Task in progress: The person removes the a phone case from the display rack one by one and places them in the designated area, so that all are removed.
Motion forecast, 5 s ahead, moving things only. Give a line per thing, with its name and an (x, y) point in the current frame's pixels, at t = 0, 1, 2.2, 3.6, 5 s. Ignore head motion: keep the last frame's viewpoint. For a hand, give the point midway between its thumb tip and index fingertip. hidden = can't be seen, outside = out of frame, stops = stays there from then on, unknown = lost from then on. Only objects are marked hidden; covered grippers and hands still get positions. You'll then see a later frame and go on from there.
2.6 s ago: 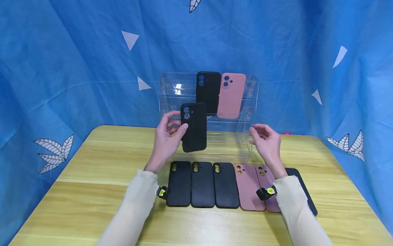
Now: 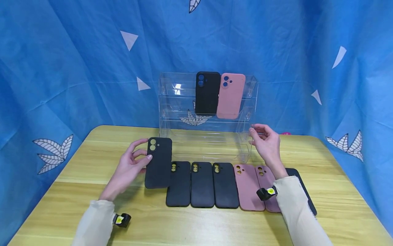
black phone case: (158, 163) (151, 179) (155, 184) (158, 187) (158, 187)
left hand: (153, 147) (148, 164) (152, 173) (159, 153) (184, 111)

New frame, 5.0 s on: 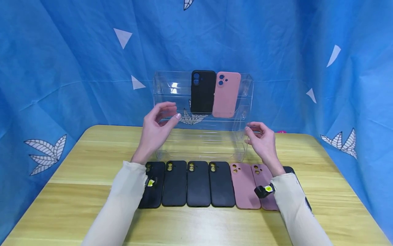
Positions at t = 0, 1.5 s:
left hand: (179, 110) (195, 88)

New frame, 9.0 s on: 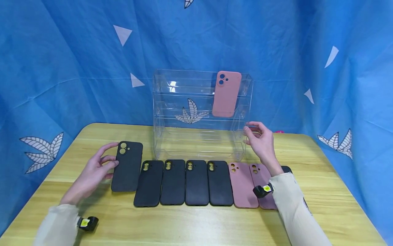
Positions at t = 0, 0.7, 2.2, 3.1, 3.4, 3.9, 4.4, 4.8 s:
black phone case: (127, 167) (127, 178) (131, 183) stops
left hand: (120, 150) (122, 165) (127, 159) (153, 144) (161, 139) (175, 134) (193, 116) (201, 106)

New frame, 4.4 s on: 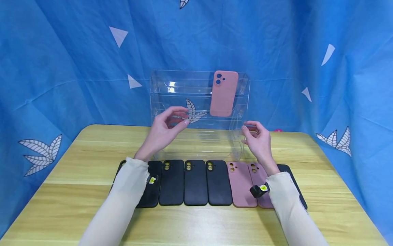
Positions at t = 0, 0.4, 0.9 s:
left hand: (190, 116) (199, 106) (206, 98)

